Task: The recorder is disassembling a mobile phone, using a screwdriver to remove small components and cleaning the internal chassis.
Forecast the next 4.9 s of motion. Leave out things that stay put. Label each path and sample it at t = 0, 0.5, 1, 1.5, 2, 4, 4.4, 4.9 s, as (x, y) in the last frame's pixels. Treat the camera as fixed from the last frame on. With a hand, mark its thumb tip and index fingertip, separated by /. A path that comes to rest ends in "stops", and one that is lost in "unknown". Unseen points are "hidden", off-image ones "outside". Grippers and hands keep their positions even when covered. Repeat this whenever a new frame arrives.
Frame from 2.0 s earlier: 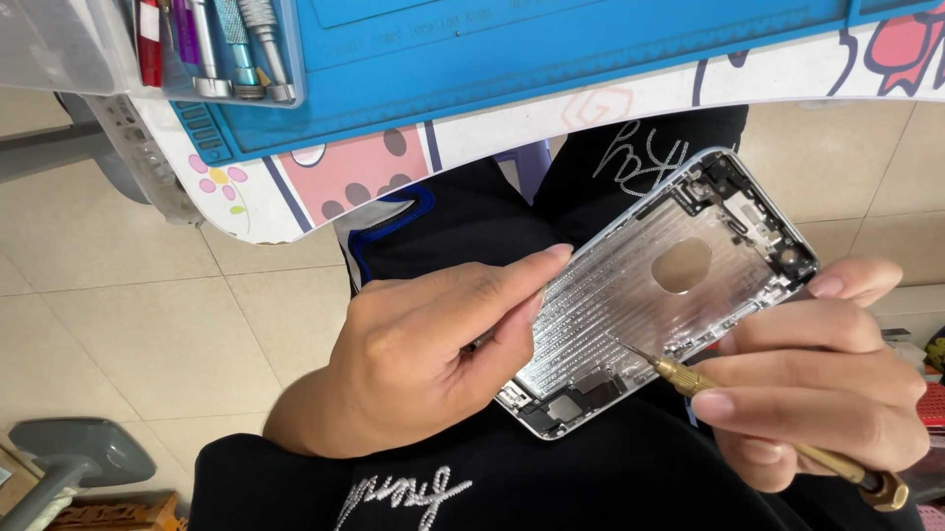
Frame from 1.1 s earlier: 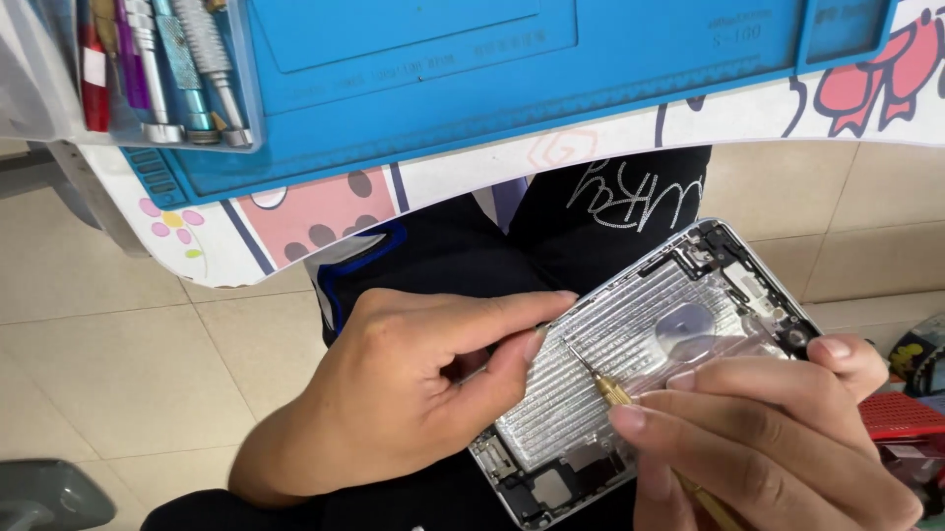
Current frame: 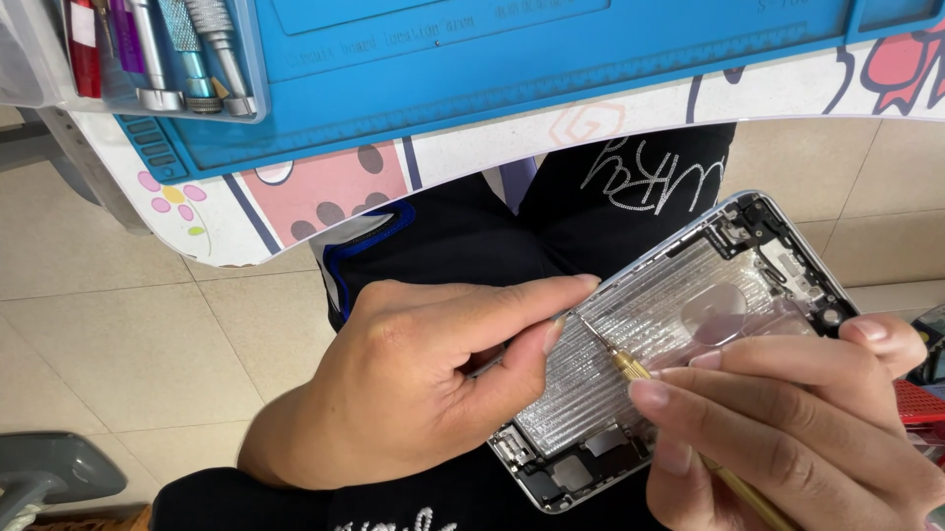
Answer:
silver phone chassis: (667, 348) (670, 327) (658, 312) (654, 309) (651, 306) (532, 273) (478, 225) (482, 195)
gold screwdriver with black-ringed cap: (694, 435) (683, 418) (671, 396) (669, 387) (659, 383) hidden (608, 29) (647, 17)
left hand: (556, 329)/(581, 275) (540, 311)/(567, 257) (530, 302)/(556, 248) (519, 304)/(542, 240) (516, 301)/(538, 242) (436, 243)/(461, 215) (398, 210)/(420, 179) (401, 196)/(418, 166)
right hand: (645, 413)/(651, 397) (658, 424)/(704, 394) (633, 384)/(680, 379) (639, 388)/(702, 357) (626, 385)/(669, 360) unknown

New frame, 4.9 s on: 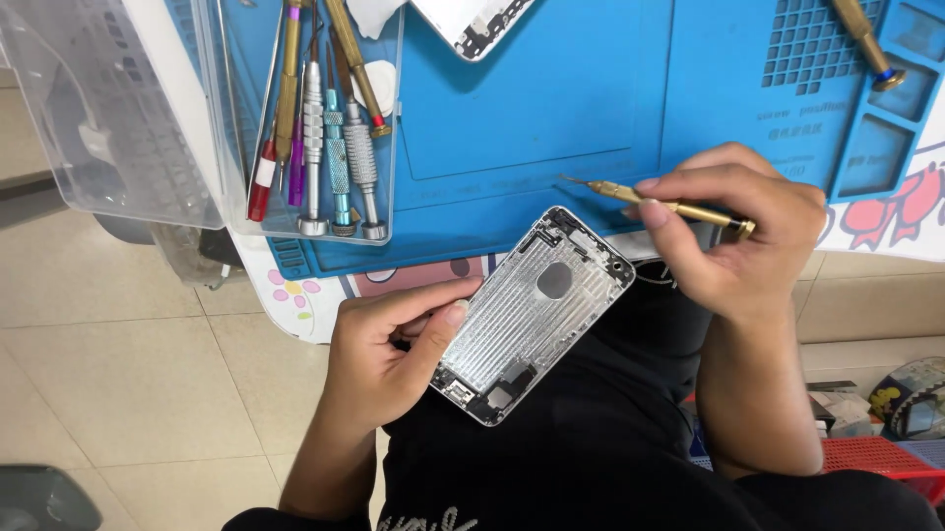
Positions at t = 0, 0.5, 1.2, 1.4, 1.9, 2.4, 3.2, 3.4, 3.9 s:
silver phone chassis: (529, 316) (588, 203) (591, 173) (589, 173) (582, 177) (583, 177) (582, 179) (588, 173) (588, 173)
gold screwdriver with black-ringed cap: (664, 204) (746, 196) (734, 215) (734, 209) (723, 221) (712, 222) (697, 242) (693, 245) (680, 252)
left hand: (460, 311)/(472, 284) (518, 211)/(521, 176) (539, 211)/(530, 153) (546, 217)/(524, 151) (535, 220)/(518, 161) (535, 220)/(516, 161) (537, 227)/(529, 183) (566, 263)/(552, 230) (573, 274)/(565, 254)
right hand: (651, 189)/(660, 180) (743, 186)/(750, 181) (724, 199)/(734, 198) (725, 198)/(737, 194) (711, 210)/(725, 202) (700, 213)/(715, 206) (703, 245)/(688, 228) (706, 245)/(686, 231) (680, 249)/(660, 242)

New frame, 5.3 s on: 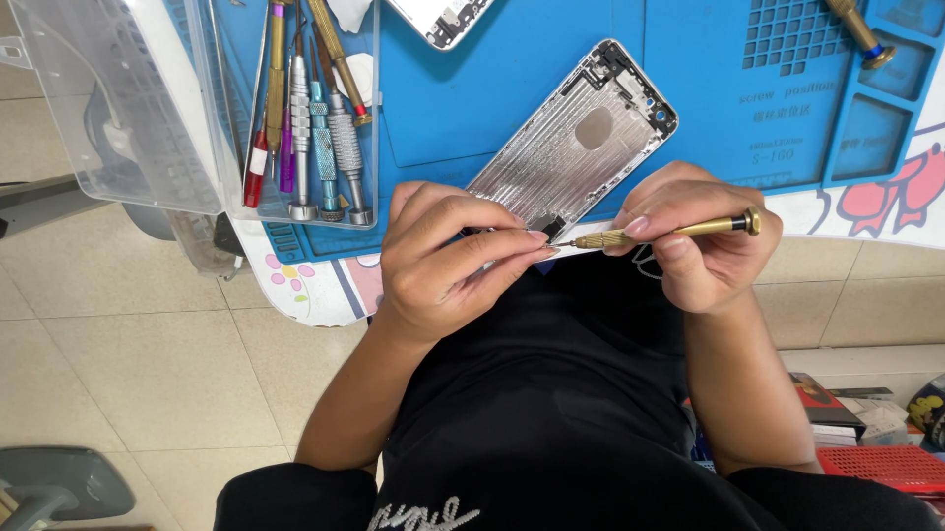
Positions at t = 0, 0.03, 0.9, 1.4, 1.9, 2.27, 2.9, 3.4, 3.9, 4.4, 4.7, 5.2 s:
silver phone chassis: (567, 153) (567, 153) (567, 153) (567, 153) (562, 215) (613, 329) (572, 422) (583, 457) (627, 453) (638, 456) (640, 466) (642, 466)
gold screwdriver with black-ringed cap: (659, 233) (658, 233) (657, 231) (682, 221) (707, 227) (732, 371) outside outside outside outside outside outside
left hand: (548, 254)/(536, 241) (548, 254)/(536, 241) (552, 255)/(536, 234) (571, 275)/(531, 190) (552, 303)/(487, 155) (594, 421)/(557, 285) (486, 356)/(588, 369) (461, 460)/(647, 412) (528, 446)/(625, 445) (535, 447)/(626, 462) (536, 455)/(622, 473) (538, 458)/(622, 471)
right hand: (656, 232)/(640, 222) (657, 233)/(640, 222) (655, 226)/(640, 221) (690, 224)/(671, 210) (703, 237)/(721, 217) (712, 379)/(747, 349) outside/(703, 517) outside outside outside outside outside

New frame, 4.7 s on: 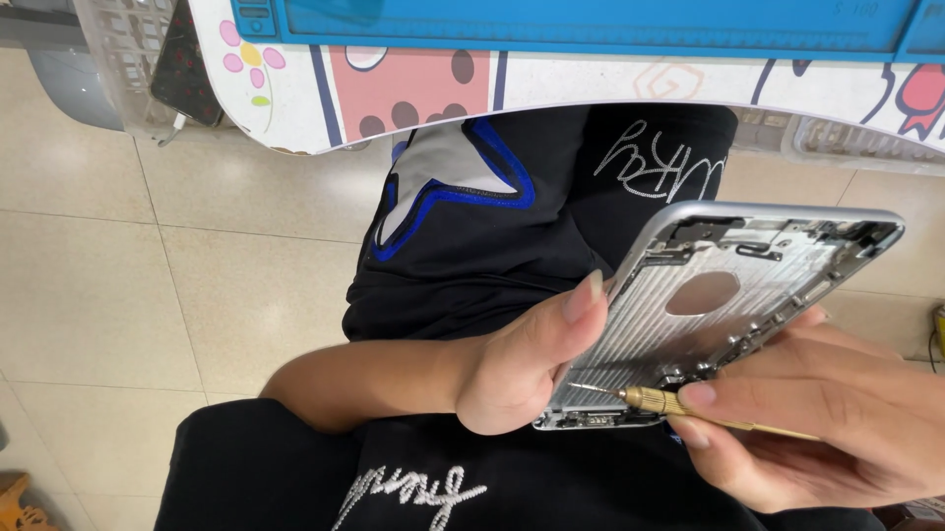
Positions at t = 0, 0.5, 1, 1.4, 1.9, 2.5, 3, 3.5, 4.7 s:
silver phone chassis: (701, 319) (704, 319) (704, 325) (704, 320) (686, 302) (671, 289) (679, 291) (662, 282) (652, 253)
gold screwdriver with black-ringed cap: (706, 412) (708, 410) (704, 414) (697, 409) (694, 389) (693, 384) (696, 386) (685, 373) (721, 344)
left hand: (593, 286)/(680, 327) (595, 291)/(678, 329) (594, 293)/(685, 321) (592, 293)/(688, 322) (580, 260)/(674, 294) (570, 236)/(647, 249) (578, 212)/(725, 244) (574, 195)/(722, 231) (582, 154)/(709, 187)
right hand: (683, 425)/(705, 387) (680, 426)/(705, 389) (671, 430)/(699, 392) (668, 425)/(693, 389) (666, 415)/(690, 370) (659, 393)/(704, 363) (648, 399)/(703, 343) (638, 372)/(688, 337) (688, 343)/(710, 307)

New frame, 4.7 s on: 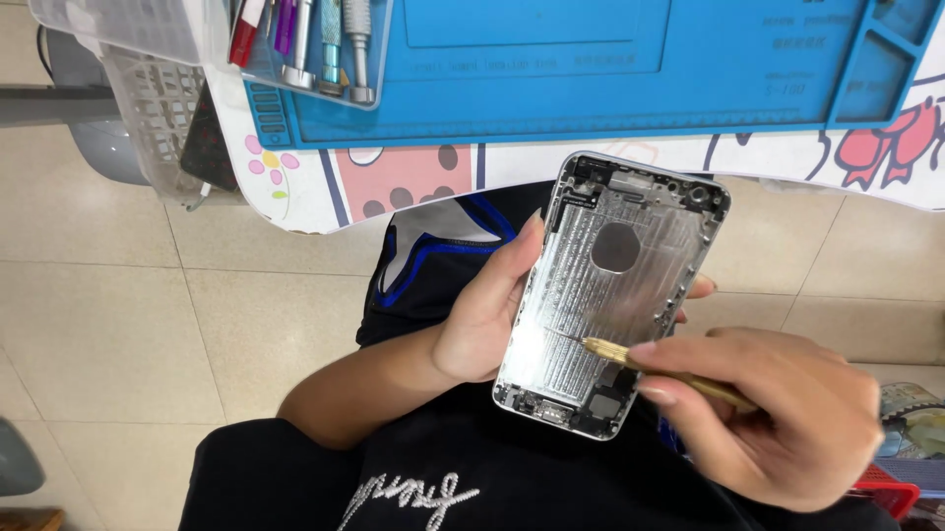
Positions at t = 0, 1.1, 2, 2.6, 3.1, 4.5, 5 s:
silver phone chassis: (605, 295) (691, 187) (684, 91) (696, 60) (674, 80) stops
gold screwdriver with black-ringed cap: (672, 375) (811, 107) outside outside outside (739, 264) (736, 287)
small metal bracket: hidden outside outside outside outside (639, 271) (628, 276)
left hand: (537, 211)/(654, 234) (719, 53)/(721, 135) (656, 174)/outside (662, 136)/outside (671, 132)/outside (651, 284)/(647, 249) (644, 290)/(632, 251)
right hand: (644, 374)/(662, 341) (722, 226)/(807, 92) (701, 148)/outside outside outside (652, 275)/(650, 264) (649, 279)/(652, 267)

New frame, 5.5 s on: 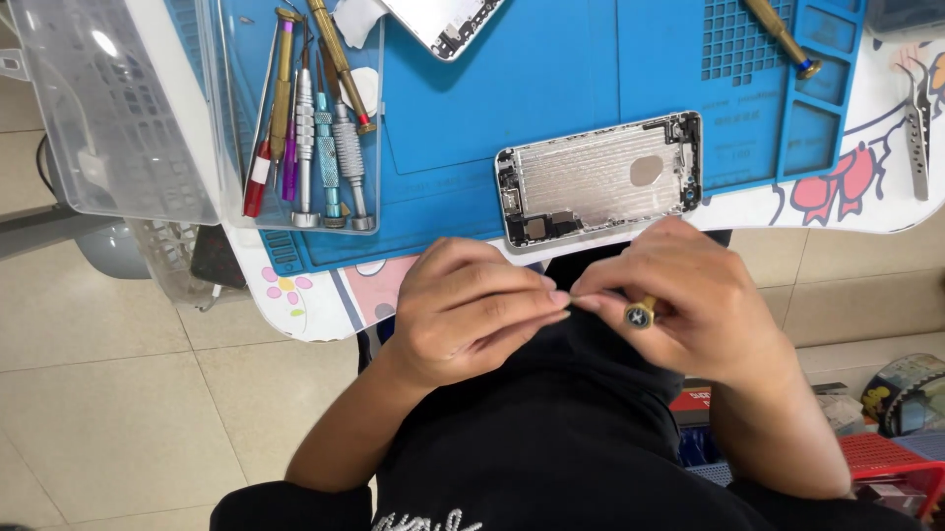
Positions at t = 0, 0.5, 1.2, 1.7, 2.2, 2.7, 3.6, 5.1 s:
gold screwdriver with black-ringed cap: (642, 311) (593, 189) (584, 184) (578, 180) (631, 166) (711, 148) outside (692, 30)
small metal bracket: (570, 302) (538, 160) (542, 154) hidden hidden hidden hidden hidden
left hand: (567, 326)/(561, 303) (523, 201)/(516, 151) (536, 161)/(524, 125) (530, 156)/(531, 131) (533, 150)/(535, 129) (544, 142)/(537, 113) (564, 156)/(568, 120) (597, 69)/outside
right hand: (583, 299)/(585, 288) (553, 168)/(563, 162) (555, 157)/(569, 158) (557, 151)/(570, 155) (599, 141)/(600, 133) (670, 118)/(665, 110) outside (678, 15)/(658, 7)

